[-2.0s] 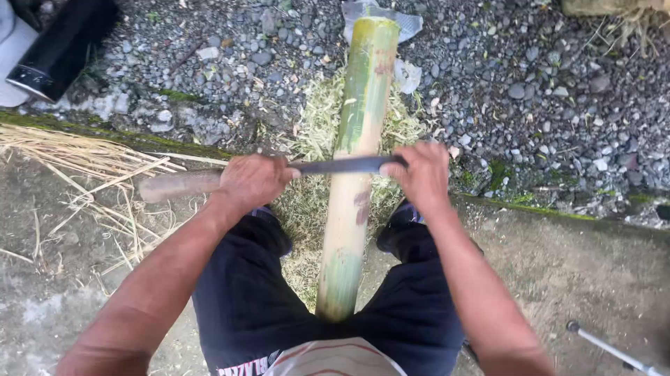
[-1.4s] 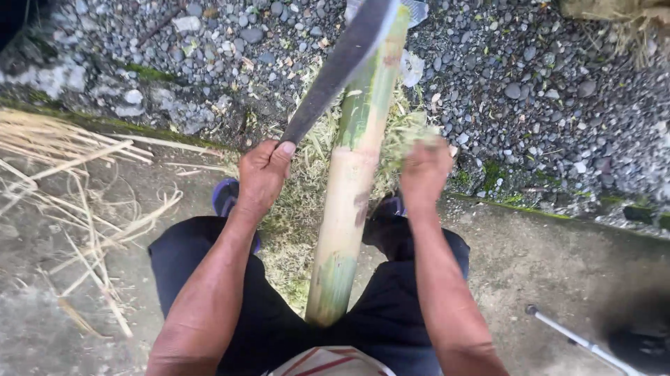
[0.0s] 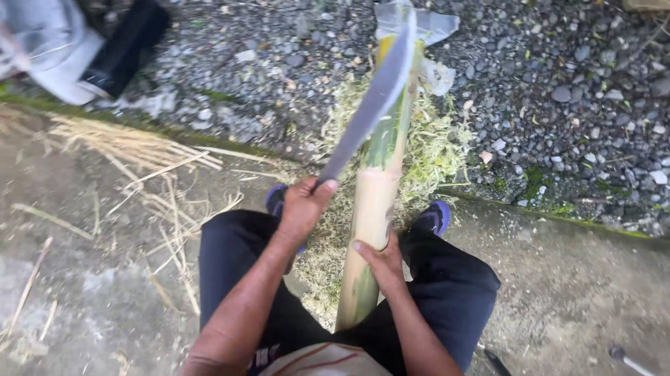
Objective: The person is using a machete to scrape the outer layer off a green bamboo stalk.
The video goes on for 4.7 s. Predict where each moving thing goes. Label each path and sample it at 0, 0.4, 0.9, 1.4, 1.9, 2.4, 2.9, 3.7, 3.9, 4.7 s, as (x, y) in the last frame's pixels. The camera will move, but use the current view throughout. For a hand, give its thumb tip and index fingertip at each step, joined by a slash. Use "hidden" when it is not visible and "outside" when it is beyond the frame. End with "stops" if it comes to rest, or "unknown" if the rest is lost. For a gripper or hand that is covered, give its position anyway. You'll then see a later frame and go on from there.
machete with wooden handle: (343, 153) (346, 198) (361, 199) (344, 86) (352, 13) (353, 5) (354, 2) (352, 66) (345, 99) (353, 34)
green bamboo stalk: (377, 188) (371, 169) stops
left hand: (333, 184)/(331, 194) (336, 225)/(335, 237) (345, 224)/(342, 237) (339, 90)/(317, 103) (350, 13)/(325, 19) (349, 5)/(328, 10) (357, 3)/(331, 8) (353, 68)/(327, 72) (346, 101)/(321, 106) (354, 35)/(323, 44)
right hand: (356, 244)/(372, 225) (419, 231)/(417, 215) (425, 202)/(426, 194) (429, 83)/(444, 68) (438, 18)/outside (440, 8)/outside (436, 3)/outside (426, 71)/(448, 65) (415, 104)/(436, 96) (428, 40)/(446, 31)

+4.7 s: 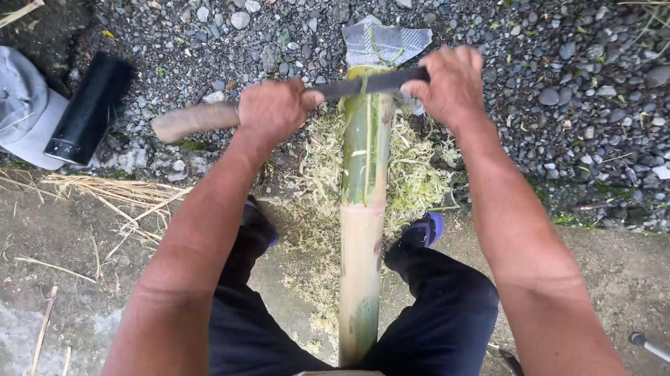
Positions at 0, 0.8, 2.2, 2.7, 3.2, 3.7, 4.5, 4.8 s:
machete with wooden handle: (325, 92) (326, 102) (314, 158) (320, 84) (317, 74) (316, 81) (317, 132) (319, 92)
left hand: (324, 96)/(295, 103) (329, 106)/(301, 113) (313, 158)/(287, 164) (318, 91)/(291, 104) (315, 76)/(290, 87) (316, 88)/(288, 101) (314, 129)/(291, 137) (318, 96)/(296, 105)
right hand: (402, 90)/(420, 78) (401, 103)/(421, 87) (388, 154)/(411, 138) (389, 91)/(409, 78) (388, 72)/(411, 53) (387, 81)/(403, 69) (384, 117)/(401, 108) (388, 85)/(407, 64)

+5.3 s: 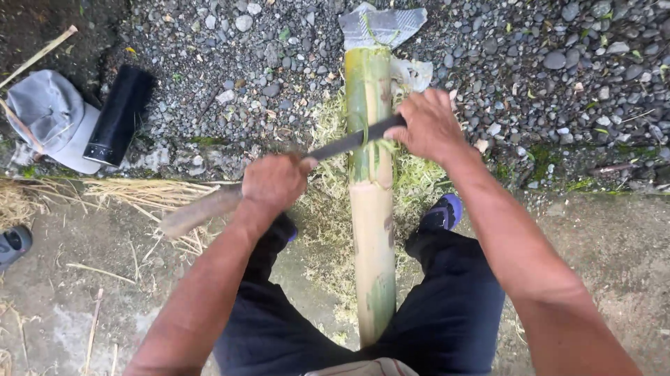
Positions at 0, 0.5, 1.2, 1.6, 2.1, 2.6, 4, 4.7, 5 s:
machete with wooden handle: (318, 154) (321, 89) (322, 95) (322, 112) (328, 143) (328, 178) (336, 180) (332, 188) (338, 208)
left hand: (315, 156)/(295, 169) (317, 97)/(294, 109) (319, 109)/(298, 120) (315, 134)/(300, 143) (324, 155)/(307, 167) (322, 174)/(301, 186) (328, 179)/(308, 189) (328, 180)/(310, 186) (334, 210)/(312, 216)
right hand: (383, 135)/(404, 121) (391, 85)/(408, 69) (388, 92)/(401, 79) (392, 112)/(408, 97) (396, 135)/(411, 119) (393, 162)/(411, 146) (407, 168)/(425, 152) (404, 170)/(423, 151) (408, 200)/(422, 186)

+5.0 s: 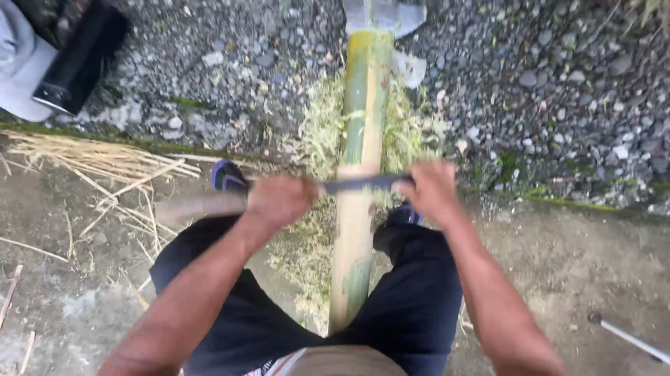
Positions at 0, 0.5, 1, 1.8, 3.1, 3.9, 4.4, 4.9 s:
machete with wooden handle: (327, 187) (330, 46) (332, 71) (330, 59) (324, 177) (260, 181) (285, 165) (285, 154)
green bamboo stalk: (357, 180) (357, 180) (357, 180) (357, 180) (357, 180) (354, 200) (358, 209) (354, 185)
left hand: (325, 187)/(300, 193) (326, 50)/(304, 58) (326, 68)/(302, 80) (329, 56)/(306, 68) (315, 182)/(302, 191) (276, 206)/(272, 215) (289, 213)/(285, 218) (281, 191)/(282, 206)
right hand: (394, 185)/(407, 173) (401, 52)/(423, 40) (400, 72)/(419, 62) (401, 60)/(423, 45) (386, 197)/(404, 178) (324, 257)/(361, 228) (338, 277)/(353, 240) (334, 257)/(352, 223)

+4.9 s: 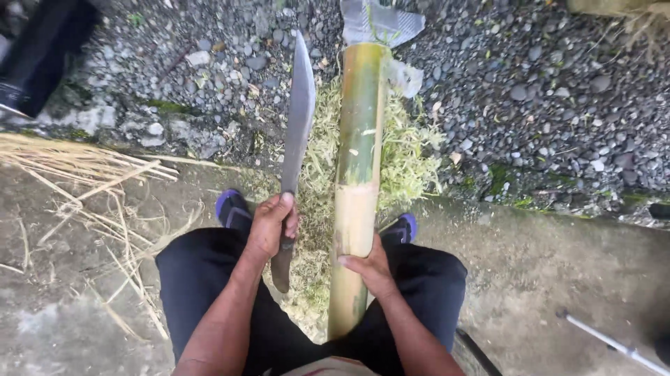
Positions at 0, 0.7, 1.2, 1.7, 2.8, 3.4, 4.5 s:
machete with wooden handle: (292, 162) (332, 51) (334, 53) (331, 132) (339, 54) (339, 117) (333, 38)
left hand: (289, 199)/(291, 214) (335, 54)/(311, 58) (340, 54)/(317, 59) (337, 136)/(315, 141) (343, 56)/(315, 64) (346, 120)/(320, 122) (338, 43)/(309, 54)
right hand: (344, 261)/(358, 228) (404, 45)/outside (401, 56)/(427, 31) (392, 130)/(415, 115) (398, 64)/(421, 48) (394, 125)/(416, 109) (395, 53)/(421, 33)

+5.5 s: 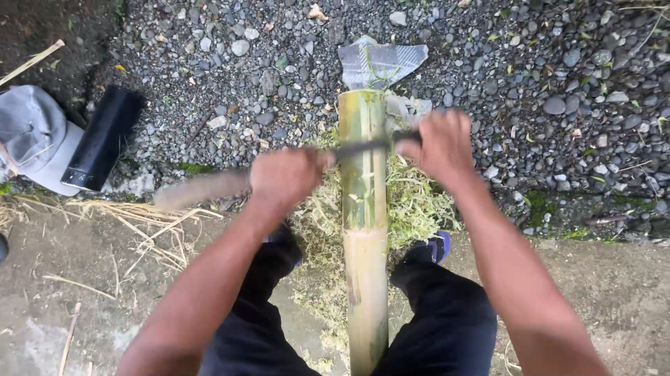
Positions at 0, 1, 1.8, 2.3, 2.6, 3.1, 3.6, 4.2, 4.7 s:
machete with wooden handle: (337, 154) (340, 164) (322, 112) (328, 185) (331, 203) (334, 142) (341, 186) (348, 181) (348, 185)
left hand: (334, 150)/(307, 165) (340, 167)/(319, 178) (323, 123)/(303, 130) (328, 194)/(308, 199) (323, 210)/(306, 210) (330, 151)/(311, 156) (332, 188)/(314, 192) (346, 188)/(323, 201) (345, 191)/(329, 200)
right hand: (393, 142)/(418, 131) (401, 153)/(421, 137) (392, 107)/(419, 83) (391, 181)/(419, 160) (390, 199)/(415, 183) (396, 132)/(417, 106) (400, 169)/(427, 156) (400, 173)/(420, 159) (399, 161)/(417, 142)

